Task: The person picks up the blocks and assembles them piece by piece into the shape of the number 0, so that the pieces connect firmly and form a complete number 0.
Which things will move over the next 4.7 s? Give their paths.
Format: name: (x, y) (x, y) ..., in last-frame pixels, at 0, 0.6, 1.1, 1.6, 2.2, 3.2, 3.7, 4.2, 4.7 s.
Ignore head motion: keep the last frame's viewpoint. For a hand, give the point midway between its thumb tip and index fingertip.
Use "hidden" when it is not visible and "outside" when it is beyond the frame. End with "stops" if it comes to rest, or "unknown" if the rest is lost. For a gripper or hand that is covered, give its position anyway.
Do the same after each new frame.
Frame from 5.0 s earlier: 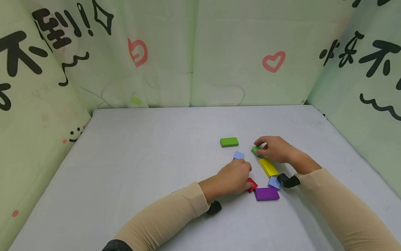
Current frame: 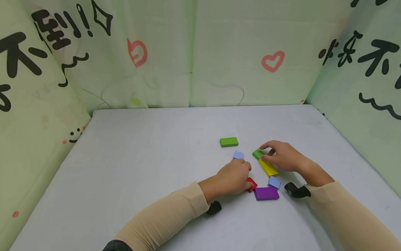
right hand: (264, 154) (268, 157) (271, 161) (275, 167) (275, 171) (275, 174) stops

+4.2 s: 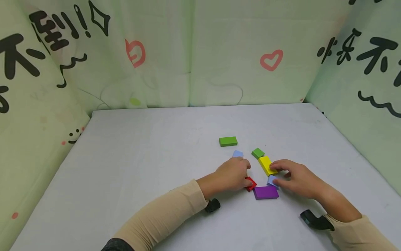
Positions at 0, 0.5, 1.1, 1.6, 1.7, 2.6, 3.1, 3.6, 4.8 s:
left hand: (254, 175) (252, 165) (242, 151) (235, 144) (234, 143) (231, 139) (230, 139) (230, 139) (233, 139)

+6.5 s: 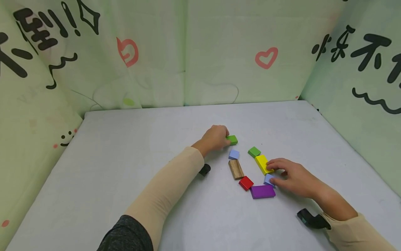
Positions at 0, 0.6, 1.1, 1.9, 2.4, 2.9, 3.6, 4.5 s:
long green rectangular block: (229, 140) (233, 141) (236, 143) (239, 144) stops
left hand: (233, 138) (236, 140) (239, 141) (243, 142) stops

